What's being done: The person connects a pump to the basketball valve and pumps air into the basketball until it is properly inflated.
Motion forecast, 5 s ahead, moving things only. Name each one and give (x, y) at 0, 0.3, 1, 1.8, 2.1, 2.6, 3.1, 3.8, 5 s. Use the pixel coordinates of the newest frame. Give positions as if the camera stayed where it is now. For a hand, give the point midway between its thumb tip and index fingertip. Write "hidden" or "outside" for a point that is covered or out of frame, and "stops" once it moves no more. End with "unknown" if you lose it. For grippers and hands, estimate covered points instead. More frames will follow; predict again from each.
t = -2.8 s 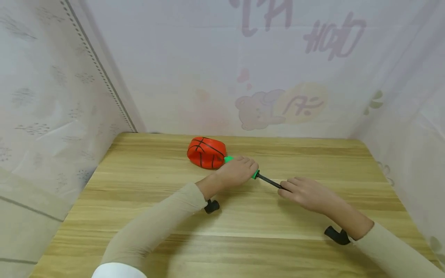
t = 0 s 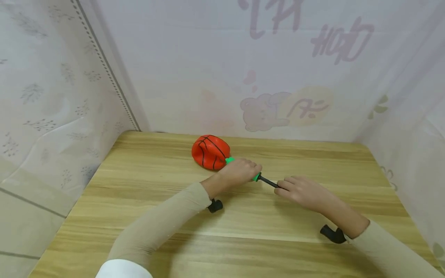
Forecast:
right hand: (276, 193) (262, 186) (288, 204) (265, 188) (286, 204) (271, 193) (262, 185) (283, 198) (286, 201)

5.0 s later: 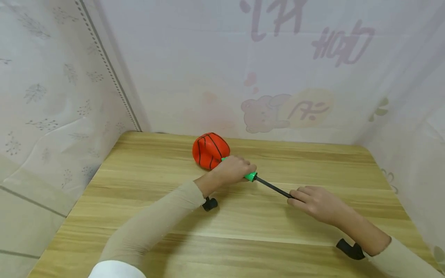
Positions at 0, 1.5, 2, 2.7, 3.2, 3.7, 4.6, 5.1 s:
right hand: (286, 202) (281, 199) (258, 186) (285, 202) (260, 187) (267, 191) (260, 189) (274, 201)

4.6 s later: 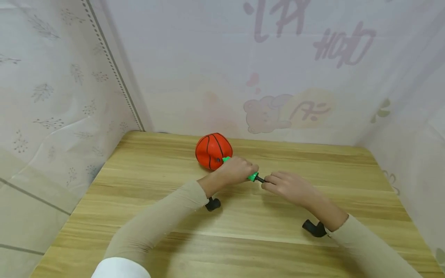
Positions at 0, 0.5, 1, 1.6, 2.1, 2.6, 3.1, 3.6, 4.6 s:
right hand: (262, 188) (276, 199) (270, 195) (266, 193) (281, 202) (258, 188) (274, 197) (279, 196) (288, 204)

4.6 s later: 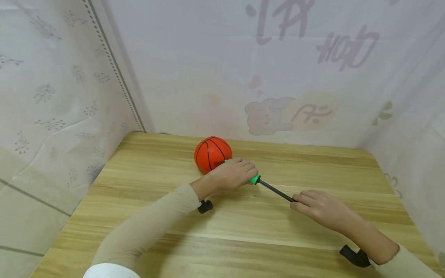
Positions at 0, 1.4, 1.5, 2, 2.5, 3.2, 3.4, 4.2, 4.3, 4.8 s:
right hand: (289, 208) (288, 206) (282, 203) (261, 190) (283, 205) (267, 191) (264, 190) (287, 206) (281, 203) (266, 193)

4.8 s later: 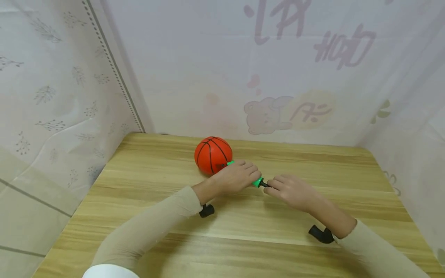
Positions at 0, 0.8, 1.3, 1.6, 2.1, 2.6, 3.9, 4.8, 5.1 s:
right hand: (265, 191) (278, 203) (266, 191) (283, 204) (285, 205) (266, 191) (265, 189) (278, 199) (266, 188)

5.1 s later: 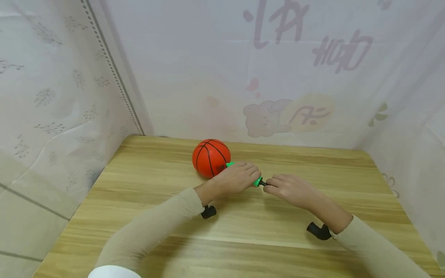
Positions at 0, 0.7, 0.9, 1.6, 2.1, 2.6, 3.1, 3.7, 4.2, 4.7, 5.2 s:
right hand: (265, 191) (290, 211) (285, 205) (269, 196) (291, 209) (265, 193) (274, 197) (282, 203) (267, 194) (291, 209) (267, 193)

